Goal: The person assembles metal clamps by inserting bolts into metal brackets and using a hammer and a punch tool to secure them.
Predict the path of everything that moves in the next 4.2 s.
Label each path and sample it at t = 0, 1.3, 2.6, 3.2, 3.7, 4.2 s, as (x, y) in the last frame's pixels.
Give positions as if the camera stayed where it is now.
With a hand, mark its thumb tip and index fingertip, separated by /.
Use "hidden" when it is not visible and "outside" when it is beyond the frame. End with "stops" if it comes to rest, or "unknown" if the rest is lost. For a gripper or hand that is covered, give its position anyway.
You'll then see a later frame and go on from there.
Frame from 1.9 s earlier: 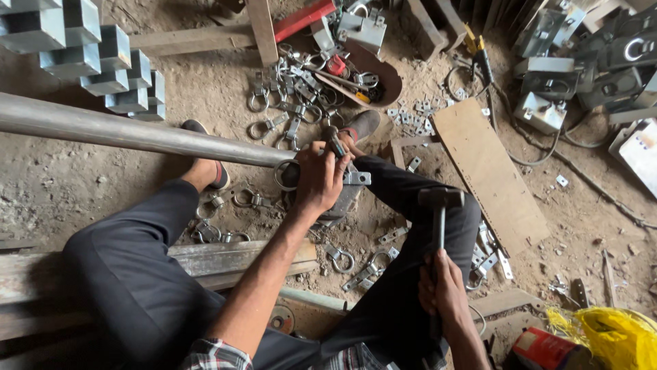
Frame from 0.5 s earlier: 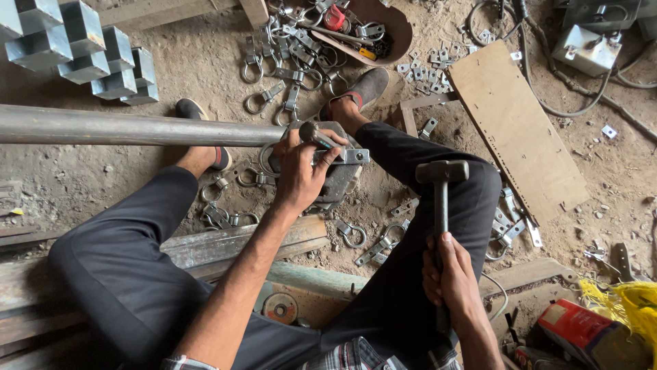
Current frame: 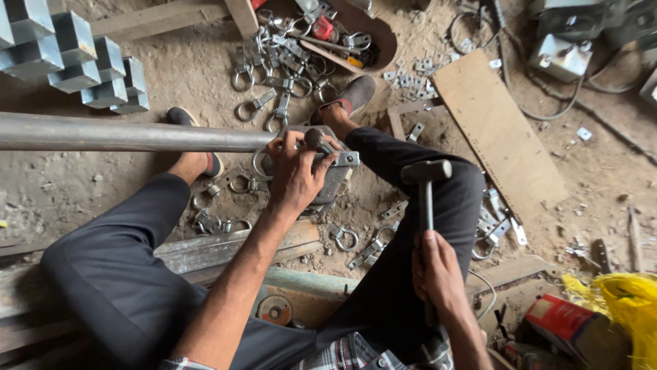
steel hammer: (427, 214) (433, 201) (360, 191) (354, 194) (364, 176) (361, 180)
steel punch tool: (321, 144) hidden (225, 173) (222, 170) (212, 164) (282, 170)
metal ring clamp with strap bracket: (310, 160) (307, 170) (298, 178) (303, 178) (303, 178) (299, 174)
left hand: (339, 157)/(332, 147) (277, 142)/(283, 142) (262, 179)/(243, 186) (257, 178)/(241, 184) (228, 171)/(234, 173) (293, 171)/(297, 165)
right hand: (428, 233)/(415, 249) (397, 224)/(401, 213) (350, 214)/(351, 169) (345, 220)/(347, 179) (353, 201)/(357, 174) (349, 200)/(350, 170)

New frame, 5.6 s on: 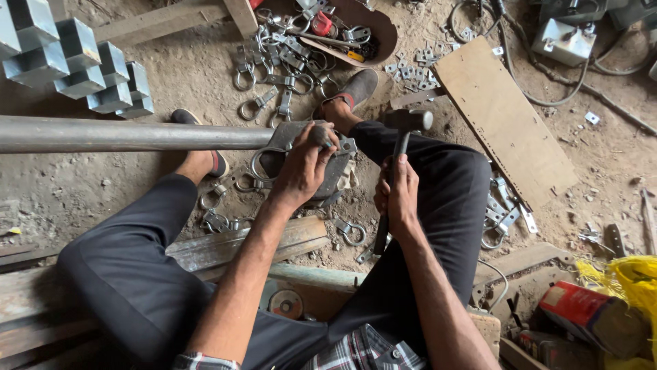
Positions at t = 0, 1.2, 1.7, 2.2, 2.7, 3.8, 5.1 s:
steel hammer: (398, 159) (421, 231) (431, 222) (427, 219) (413, 184) (440, 220) (444, 225)
steel punch tool: (324, 139) (318, 133) (312, 127) (332, 127) (340, 130) (333, 257) (296, 229)
left hand: (330, 148)/(335, 142) (325, 139)/(326, 133) (326, 130)/(330, 129) (344, 137)/(340, 131) (347, 142)/(345, 133) (342, 265)/(336, 242) (309, 238)/(301, 223)
right hand: (401, 156)/(384, 171) (423, 236)/(407, 251) (443, 218)/(418, 235) (439, 218)/(415, 235) (419, 197)/(404, 214) (447, 216)/(430, 239) (447, 217)/(435, 239)

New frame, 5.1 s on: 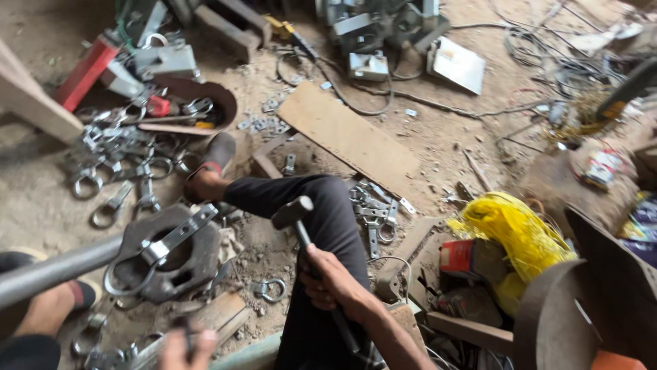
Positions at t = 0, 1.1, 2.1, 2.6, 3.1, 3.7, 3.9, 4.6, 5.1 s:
steel punch tool: (188, 334) (66, 327) (67, 329) (77, 329) outside (116, 257) (119, 258) (127, 248) (121, 247)
metal ring clamp with strap bracket: (159, 250) (145, 255) (144, 264) (147, 269) (136, 273) (142, 267) stops
left hand: (207, 334)/(192, 324) (90, 305)/(82, 320) (96, 308)/(85, 324) (92, 315)/(84, 310) (32, 338)/(49, 349) (116, 226)/(150, 253) (122, 227)/(153, 251) (129, 218)/(161, 244) (119, 216)/(159, 241)

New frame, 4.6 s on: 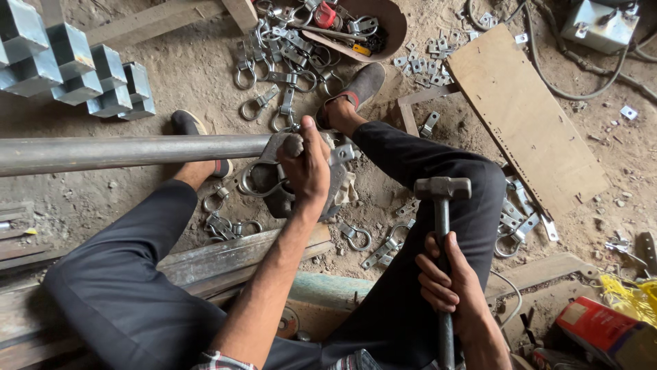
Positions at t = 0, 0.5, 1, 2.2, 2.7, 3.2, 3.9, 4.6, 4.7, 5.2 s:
steel hammer: (442, 234) (444, 232) (397, 167) (357, 141) (360, 141) (359, 140) (361, 141) (374, 152) stops
steel punch tool: (294, 148) (291, 146) (291, 149) (289, 147) (287, 148) (289, 145) (294, 148) (341, 149) (336, 149) (342, 150)
metal ring clamp with strap bracket: (296, 168) (298, 165) (300, 161) (307, 157) (311, 156) (311, 156) (313, 158) (301, 175) stops
left hand: (307, 122)/(318, 157) (302, 118)/(318, 153) (299, 119)/(320, 153) (301, 117)/(313, 153) (298, 116)/(311, 154) (300, 113)/(313, 153) (307, 116)/(320, 155) (342, 118)/(351, 142) (342, 121)/(352, 147) (346, 123)/(354, 150)
right hand: (455, 232)/(436, 254) (456, 231)/(438, 252) (394, 171)/(387, 184) (340, 141)/(344, 156) (342, 141)/(343, 155) (343, 140)/(343, 155) (344, 141)/(345, 156) (358, 153)/(356, 159) (360, 153)/(363, 165) (360, 155)/(362, 165)

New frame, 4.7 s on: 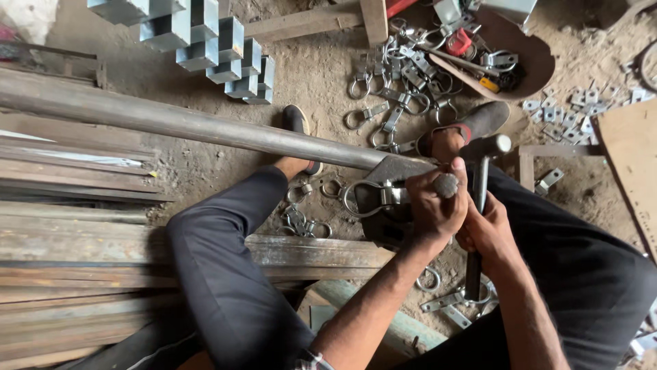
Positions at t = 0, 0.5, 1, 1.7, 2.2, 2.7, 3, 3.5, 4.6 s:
steel hammer: (479, 193) (479, 196) (474, 184) (472, 191) (479, 192) (481, 176) (477, 185) stops
steel punch tool: (445, 186) (451, 189) (434, 180) (402, 178) (386, 175) (420, 186) (418, 176) (415, 174) (408, 175)
metal ring clamp with strap bracket: (394, 196) (396, 197) (384, 188) (432, 182) (426, 182) (420, 183) stops
left hand: (464, 160)/(462, 188) (467, 163)/(463, 192) (435, 164)/(437, 176) (430, 190)/(419, 176) (413, 198)/(402, 173) (433, 196)/(427, 175) (441, 187)/(433, 172) (440, 184)/(430, 172) (435, 184)/(425, 175)
right hand: (463, 192)/(460, 204) (462, 194)/(459, 205) (450, 191)/(447, 201) (446, 192)/(453, 199) (453, 196)/(456, 200) (450, 191)/(446, 190) (449, 188)/(460, 196) stops

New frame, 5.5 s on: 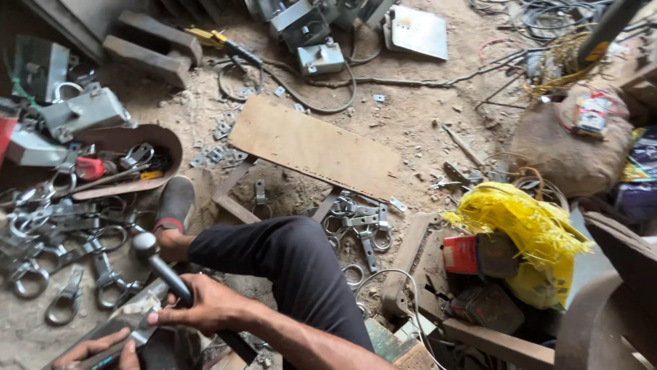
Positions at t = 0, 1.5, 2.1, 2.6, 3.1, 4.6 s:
steel hammer: (177, 285) (155, 324) outside (156, 344) (200, 307) (256, 306)
steel punch tool: (103, 361) (137, 293) (139, 289) (122, 300) (141, 287) (86, 367)
metal ring clamp with strap bracket: (135, 331) (117, 355) (129, 347) (127, 361) (144, 347) outside
left hand: (126, 338)/(120, 347) (153, 304)/(123, 290) (153, 296)/(135, 291) (146, 305)/(119, 299) (165, 293)/(145, 278) (111, 352)/(90, 353)
right hand: (153, 321)/(176, 307) outside outside outside/(189, 358) (213, 323)/(232, 324) (262, 304)/(263, 334)

